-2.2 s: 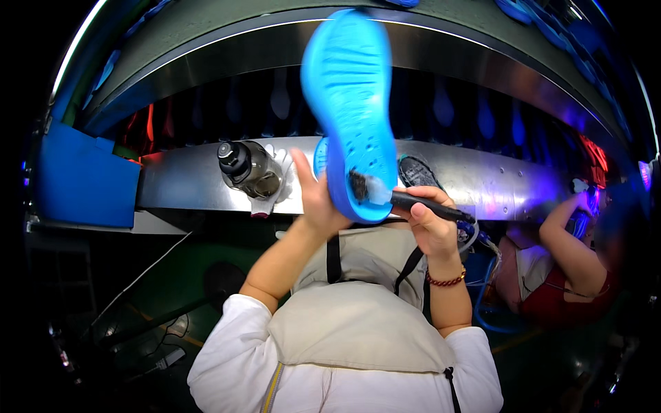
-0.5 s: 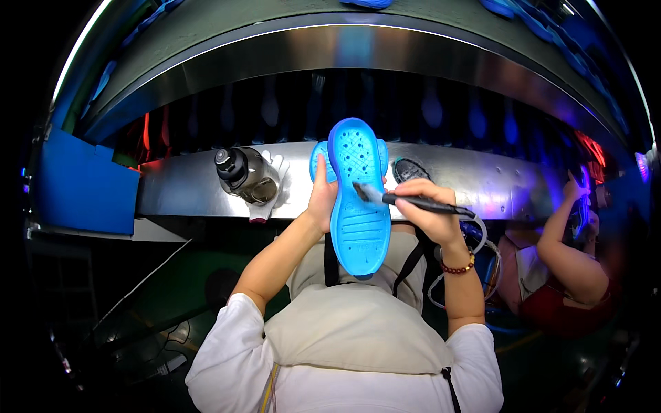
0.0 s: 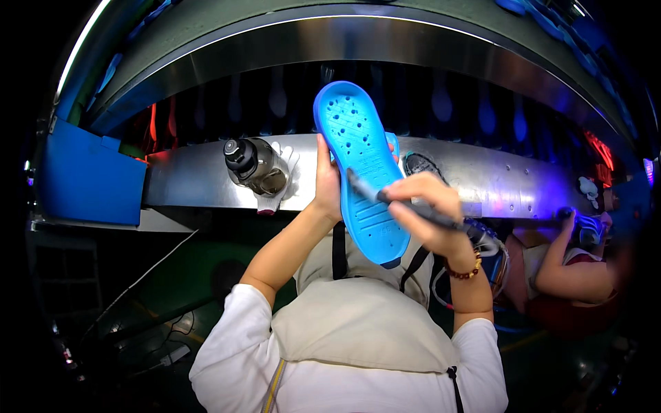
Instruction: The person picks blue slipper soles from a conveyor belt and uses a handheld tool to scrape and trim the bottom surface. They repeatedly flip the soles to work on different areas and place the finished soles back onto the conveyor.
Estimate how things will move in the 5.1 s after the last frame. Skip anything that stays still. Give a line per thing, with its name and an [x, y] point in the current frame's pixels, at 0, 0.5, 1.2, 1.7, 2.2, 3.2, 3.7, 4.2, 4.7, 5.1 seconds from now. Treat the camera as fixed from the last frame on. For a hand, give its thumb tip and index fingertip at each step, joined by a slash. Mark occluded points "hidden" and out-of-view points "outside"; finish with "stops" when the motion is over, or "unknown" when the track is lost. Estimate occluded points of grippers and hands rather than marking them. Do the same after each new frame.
black-handled brush with hose: [403, 202] [418, 214] [404, 224] [417, 205] [431, 242] [405, 174] [394, 158] [388, 169] [440, 170] [452, 183]
blue slipper sole: [362, 173] [342, 144] [365, 112] [378, 109] [407, 193] [390, 175] [376, 169] [367, 172] [326, 166] [194, 111]
left hand: [311, 133]/[376, 129] [289, 112]/[353, 103] [319, 133]/[367, 120] [324, 121]/[373, 114] [384, 163]/[395, 175] [378, 162]/[387, 169] [363, 161]/[373, 161] [350, 160]/[369, 162] [281, 167]/[320, 165] [141, 152]/[174, 110]
right hand: [393, 217]/[394, 203] [418, 227]/[412, 212] [405, 224]/[402, 208] [410, 216]/[405, 203] [416, 250]/[404, 241] [388, 167]/[392, 178] [383, 145]/[388, 162] [378, 167]/[386, 153] [483, 165]/[451, 164] [482, 182]/[460, 180]

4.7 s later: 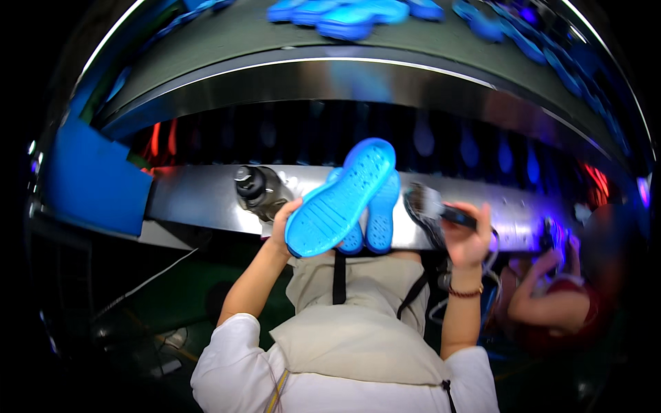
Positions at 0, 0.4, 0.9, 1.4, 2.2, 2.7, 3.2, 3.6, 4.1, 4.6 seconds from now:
black-handled brush with hose: [446, 212] [455, 222] [451, 225] [459, 242] [466, 231] [463, 238] [471, 238] [460, 236] [435, 210] [404, 269]
blue slipper sole: [341, 200] [208, 133] [132, 73] stops
pair of blue slipper soles: hidden [326, 5] [326, 5] [332, 3] [351, 230] [370, 211] stops
blue slipper sole: [359, 19] [359, 19] [359, 19] [359, 19] [359, 19] [359, 19] [357, 37] [328, 121] [391, 231] [369, 210]
left hand: [298, 198]/[334, 199] [162, 163]/[199, 128] [264, 10]/[262, 5] [320, 24]/[305, 12] [314, 268]/[305, 225] [372, 220]/[369, 209] [353, 48]/[337, 50] [295, 169]/[329, 152] [354, 201]/[411, 213] [335, 187]/[384, 190]
right hand: [486, 207]/[456, 207] [483, 222]/[463, 220] [482, 227]/[460, 221] [486, 245]/[469, 237] [492, 238]/[475, 229] [492, 247]/[474, 237] [479, 252]/[479, 239] [472, 245]/[471, 233] [434, 207]/[432, 198] [395, 268]/[393, 259]

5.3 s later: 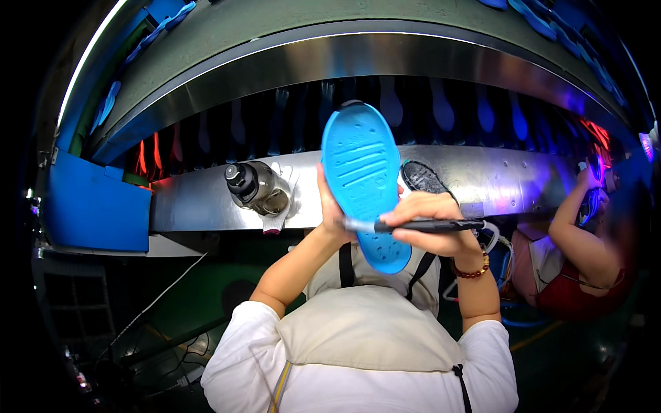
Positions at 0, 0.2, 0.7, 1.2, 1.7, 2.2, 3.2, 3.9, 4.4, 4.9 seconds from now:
black-handled brush with hose: [413, 225] [416, 207] [427, 225] [415, 199] [417, 247] [434, 223] [402, 239] [410, 247] [409, 218] [409, 219]
blue slipper sole: [367, 186] [353, 168] [323, 151] [360, 120] [408, 185] [392, 196] [356, 176] [337, 156] [366, 119] [373, 111]
left hand: [311, 162]/[380, 153] [292, 161]/[365, 141] [259, 153]/[336, 121] [307, 146]/[368, 129] [361, 174]/[390, 184] [354, 172]/[377, 188] [308, 146]/[358, 141] [274, 124]/[330, 110] [315, 147]/[367, 130] [317, 135]/[371, 122]
right hand: [401, 232]/[393, 217] [404, 221]/[400, 206] [418, 231]/[413, 216] [419, 207]/[412, 193] [408, 260]/[397, 248] [429, 240]/[421, 228] [394, 234]/[390, 225] [408, 249]/[400, 235] [403, 224]/[398, 204] [404, 221]/[398, 203]

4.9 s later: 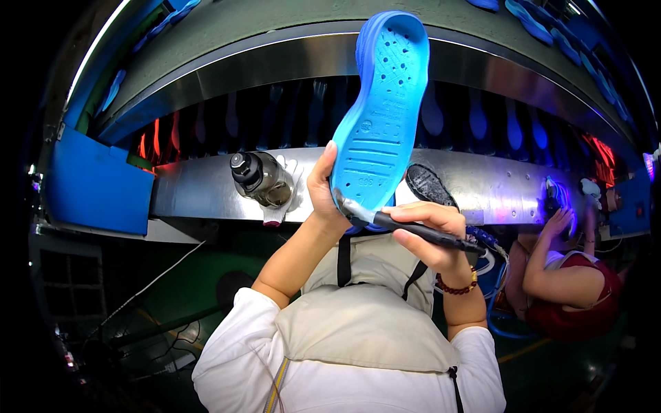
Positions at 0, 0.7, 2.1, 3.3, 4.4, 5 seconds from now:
black-handled brush with hose: [408, 226] [419, 231] [415, 212] [473, 220] [419, 164] [418, 178]
blue slipper sole: [382, 119] [416, 177] [352, 171] [118, 83] stops
blue slipper sole: hidden hidden outside outside [376, 199] [377, 196]
left hand: [325, 138]/[379, 128] [379, 151]/[402, 167] [316, 171]/[350, 170] outside [342, 173]/[395, 180] [337, 166]/[398, 177]
right hand: [403, 227]/[399, 210] [410, 243]/[402, 230] [419, 211]/[415, 195] [489, 224]/[481, 214] [410, 162]/[407, 155] [405, 184]/[403, 171]

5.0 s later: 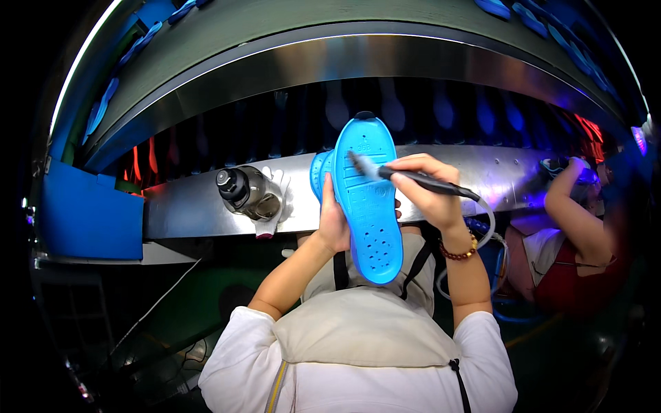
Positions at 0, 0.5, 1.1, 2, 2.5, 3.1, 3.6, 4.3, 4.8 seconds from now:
black-handled brush with hose: [409, 177] [410, 215] [413, 214] [414, 257] [422, 234] [429, 233] [398, 272] [410, 230] [394, 227]
blue slipper sole: [369, 199] [353, 183] [321, 156] [401, 204] [378, 210] [338, 188] [329, 188] [321, 169] [342, 140]
left hand: [326, 172]/[389, 178] [306, 163]/[369, 157] [261, 150]/[331, 125] [366, 192]/[386, 194] [351, 191]/[368, 200] [308, 161]/[348, 163] [282, 157]/[341, 146] [260, 139]/[331, 120] [307, 163]/[350, 145]
right hand: [396, 185]/[393, 171] [401, 227]/[392, 214] [403, 228]/[399, 213] [405, 265]/[393, 256] [419, 244]/[411, 234] [422, 242]/[418, 226] [387, 263]/[382, 256] [413, 244]/[406, 230] [394, 237]/[392, 222]

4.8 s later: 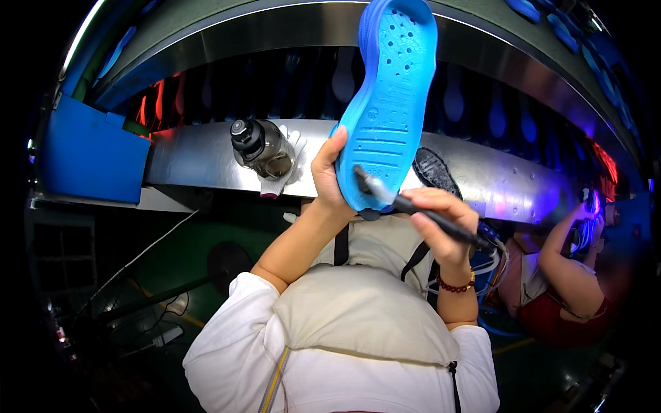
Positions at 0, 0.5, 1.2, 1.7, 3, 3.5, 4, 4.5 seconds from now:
black-handled brush with hose: [415, 210] [417, 227] [448, 243] [453, 170] [477, 208] [470, 195] [472, 190] [449, 177]
blue slipper sole: [386, 108] [402, 110] [401, 202] [400, 167] [114, 31] [114, 31] hidden hidden
blue slipper sole: hidden hidden hidden outside outside outside [387, 153] [428, 183]
left hand: [338, 126]/[385, 117] [346, 111]/[394, 112] [387, 176]/[389, 186] [372, 150]/[400, 161] outside outside [334, 133]/[375, 137] [383, 123]/[410, 134]
right hand: [413, 220]/[415, 203] [409, 235]/[405, 221] [441, 242]/[430, 237] [451, 176]/[444, 163] [483, 208]/[479, 199] [474, 190]/[466, 180] [461, 191]/[460, 172] [438, 180]/[436, 164]

